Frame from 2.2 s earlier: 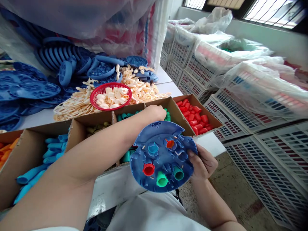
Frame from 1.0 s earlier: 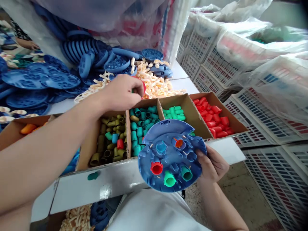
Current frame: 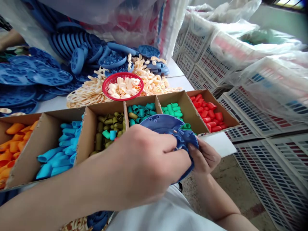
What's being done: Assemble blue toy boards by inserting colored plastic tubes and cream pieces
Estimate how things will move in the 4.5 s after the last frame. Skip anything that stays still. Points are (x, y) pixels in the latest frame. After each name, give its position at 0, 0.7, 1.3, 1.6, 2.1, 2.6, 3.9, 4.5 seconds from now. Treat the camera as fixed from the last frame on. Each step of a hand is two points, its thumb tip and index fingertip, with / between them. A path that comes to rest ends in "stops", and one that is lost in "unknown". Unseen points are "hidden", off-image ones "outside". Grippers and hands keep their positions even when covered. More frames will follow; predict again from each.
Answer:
blue round toy board: (172, 138) (155, 136) (165, 147) (158, 149) (159, 144) (158, 143) (158, 137) (158, 136)
olive plastic tube: hidden hidden hidden (178, 146) (179, 143) (177, 142) (182, 137) (180, 136)
light green plastic tube: hidden hidden hidden (116, 149) hidden hidden (103, 134) (105, 139)
left hand: (171, 158)/(173, 167) (162, 154)/(168, 165) (167, 146)/(188, 144) (130, 137)/(139, 137) (129, 159)/(150, 156) (146, 151)/(136, 166) (103, 137)/(103, 127) unknown
right hand: (188, 145)/(193, 135) (182, 144)/(188, 133) (180, 141)/(187, 130) (184, 141)/(190, 130) (185, 139)/(193, 129) (184, 137)/(191, 127) (189, 132)/(194, 123) (188, 132)/(194, 122)

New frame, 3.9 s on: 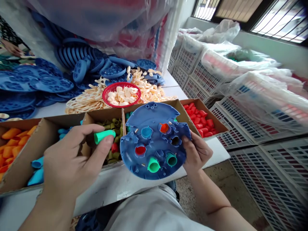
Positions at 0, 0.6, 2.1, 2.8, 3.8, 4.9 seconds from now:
blue round toy board: (154, 141) (154, 141) (148, 133) (139, 133) (144, 150) (155, 149)
olive plastic tube: (176, 141) (175, 140) (168, 141) (159, 140) hidden (171, 152)
right hand: (183, 137)/(187, 128) (182, 136)/(186, 128) (176, 137)/(178, 127) (168, 135)/(170, 124) (172, 152)/(170, 135) (178, 150)/(176, 137)

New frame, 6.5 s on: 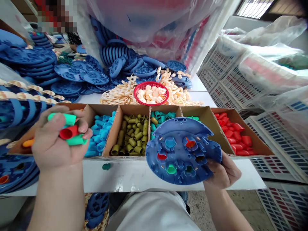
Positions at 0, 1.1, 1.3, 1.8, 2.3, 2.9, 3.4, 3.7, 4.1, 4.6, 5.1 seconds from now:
blue round toy board: (181, 151) (182, 148) (182, 148) (183, 150) (180, 152) (174, 142) (173, 152) (177, 145) (173, 152) (175, 154) (174, 156)
olive plastic tube: (201, 159) (196, 154) (196, 155) (197, 158) (196, 158) (189, 148) (190, 158) (194, 154) (194, 157) stops
handful of green, red and blue tubes: (69, 130) (57, 167) (68, 160) (75, 161) stops
left hand: (74, 118)/(67, 119) (72, 157)/(67, 158) (78, 156)/(73, 156) (60, 158)/(60, 154) (102, 156)/(81, 147) (111, 149)/(97, 156) (162, 149)/(155, 117) (179, 173)/(179, 165) (138, 86)/(135, 85) (131, 95)/(128, 92) (120, 74)/(116, 80)
right hand: (206, 157)/(210, 145) (203, 156)/(205, 146) (201, 156)/(205, 147) (202, 158)/(203, 152) (203, 159)/(204, 149) (196, 150)/(199, 139) (200, 159)/(197, 144) (202, 157)/(203, 141) (204, 158)/(209, 144) (203, 157)/(208, 145) (204, 155)/(207, 144)

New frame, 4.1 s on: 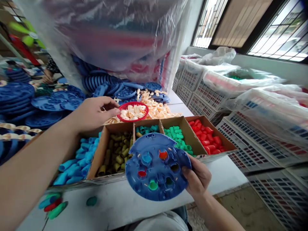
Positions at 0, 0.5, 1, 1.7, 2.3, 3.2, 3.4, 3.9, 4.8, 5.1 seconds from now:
blue round toy board: (156, 167) (159, 168) (157, 171) (155, 171) (159, 172) (153, 175) (154, 178) (157, 189) (174, 175) (186, 176)
olive plastic tube: (174, 167) (175, 167) (174, 169) (173, 167) (172, 167) (170, 169) (170, 172) (174, 177) (189, 174) (204, 178)
long cream two-lobed piece: hidden hidden (104, 98) (150, 141) (149, 175) (147, 133) (147, 135) (150, 139) (165, 144) (178, 145)
left hand: (118, 111)/(116, 110) (116, 117)/(114, 115) (103, 102)/(100, 107) (128, 135)/(138, 124) (142, 167)/(157, 165) (149, 136)/(132, 150) (148, 138)/(132, 150) (153, 144)/(139, 157) (178, 117)/(168, 124) (177, 125)/(176, 126)
right hand: (184, 166)/(182, 153) (184, 165)/(183, 153) (183, 163)/(181, 153) (181, 162)/(180, 150) (179, 161)/(178, 150) (178, 164)/(177, 152) (179, 167)/(178, 153) (183, 172)/(183, 159) (197, 177)/(195, 160) (212, 181)/(213, 162)

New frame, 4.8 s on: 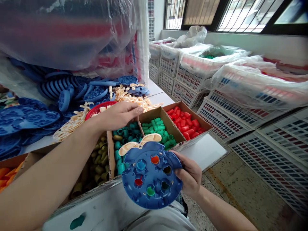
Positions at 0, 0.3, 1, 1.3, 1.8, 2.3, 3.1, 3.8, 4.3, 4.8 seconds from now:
blue round toy board: (152, 176) (164, 174) (173, 180) (173, 181) (166, 179) (159, 176) (153, 178) (140, 180) (135, 197) (133, 207)
olive plastic tube: (167, 170) (180, 170) (192, 176) (193, 177) (184, 172) (177, 172) (171, 172) (158, 172) (152, 179) (145, 190)
long cream two-lobed piece: (140, 144) (153, 142) (164, 145) (164, 146) (156, 143) (151, 139) (146, 141) (138, 141) (120, 160) (94, 189)
small round cream piece: hidden hidden hidden hidden hidden hidden hidden (135, 120) (136, 148) (138, 176)
left hand: (146, 113)/(140, 122) (154, 120)/(154, 120) (153, 126)/(164, 123) (158, 113)/(161, 112) (131, 133)/(132, 131) (128, 134)/(128, 130) (120, 110)/(117, 105) (139, 122)/(135, 112) (158, 164)/(148, 175) (134, 184)/(130, 180)
right hand: (176, 170)/(171, 154) (189, 170)/(186, 153) (199, 169)/(198, 158) (200, 170)/(198, 159) (190, 167)/(189, 155) (184, 165)/(184, 154) (178, 166)/(177, 155) (166, 164)/(162, 153) (162, 171)/(154, 160) (154, 183)/(142, 170)

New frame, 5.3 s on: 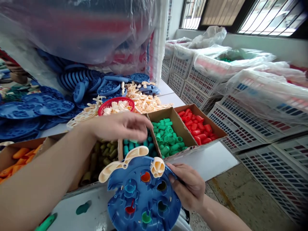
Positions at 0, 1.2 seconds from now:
blue round toy board: (144, 196) (166, 169)
olive plastic tube: (162, 186) (179, 165)
long cream two-lobed piece: (124, 164) (156, 132)
small round cream piece: (157, 167) (182, 144)
left hand: (145, 138)/(149, 130) (104, 157)/(108, 142)
right hand: (172, 179)/(166, 166) (185, 157)/(190, 150)

